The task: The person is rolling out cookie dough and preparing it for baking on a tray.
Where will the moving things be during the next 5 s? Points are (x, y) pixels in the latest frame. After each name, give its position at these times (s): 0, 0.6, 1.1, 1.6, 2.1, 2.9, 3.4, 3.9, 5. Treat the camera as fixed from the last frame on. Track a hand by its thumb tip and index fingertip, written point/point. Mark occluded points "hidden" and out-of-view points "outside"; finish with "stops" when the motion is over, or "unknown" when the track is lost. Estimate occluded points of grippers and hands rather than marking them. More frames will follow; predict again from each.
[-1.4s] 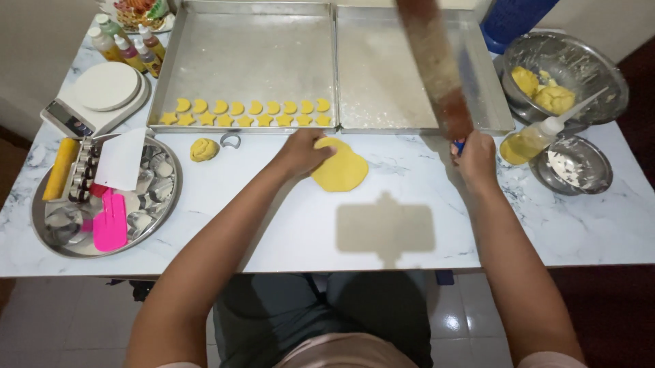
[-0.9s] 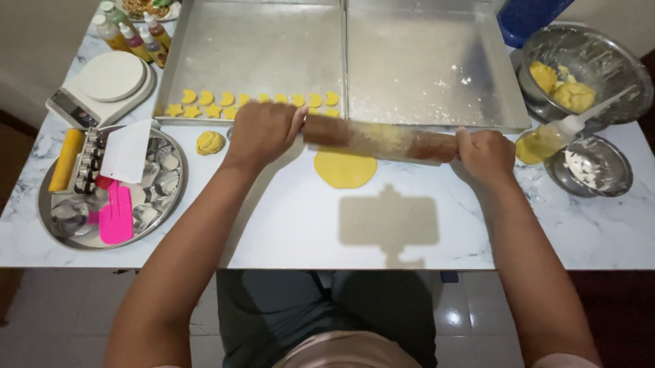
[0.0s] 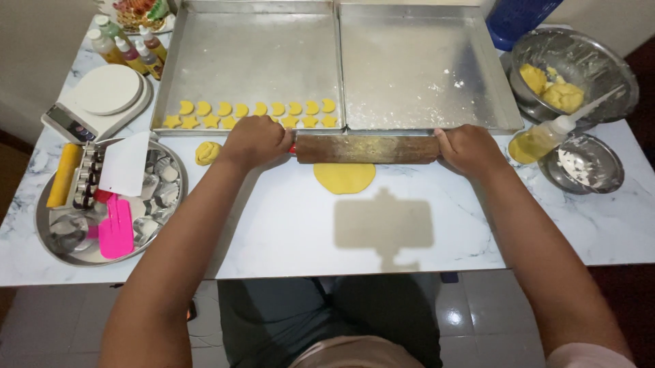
wooden rolling pin: (367, 149) (371, 165) (369, 158) (371, 183) (369, 166) (367, 164) (370, 173) (369, 183) (366, 169)
left hand: (289, 130)/(272, 147) (288, 157)/(278, 173) (287, 138)/(279, 154) (278, 167)/(277, 174) (275, 149)/(276, 148) (280, 145)/(276, 147) (280, 157)/(280, 156) (278, 171)/(273, 177) (279, 154)/(273, 170)
right hand: (437, 132)/(449, 149) (445, 144)/(457, 163) (441, 134)/(452, 152) (449, 167)/(455, 186) (442, 145)/(453, 169) (439, 140)/(447, 158) (445, 147)/(448, 165) (447, 165)/(455, 187) (438, 146)/(450, 166)

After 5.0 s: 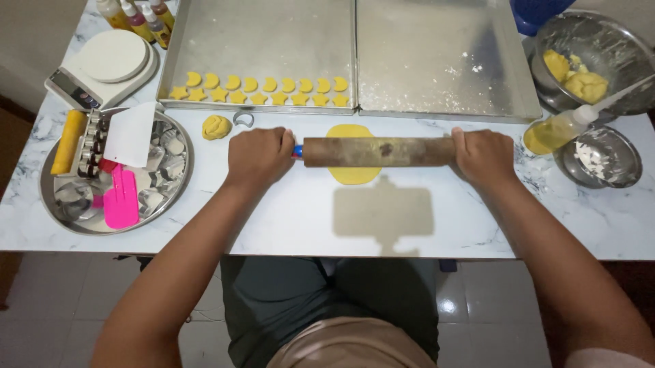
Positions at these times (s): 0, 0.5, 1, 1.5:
left hand: (289, 132)/(282, 149) (288, 144)/(279, 163) (291, 135)/(281, 153) (295, 135)/(288, 120)
right hand: (455, 131)/(465, 152) (457, 143)/(466, 166) (457, 135)/(461, 159) (459, 136)/(461, 158)

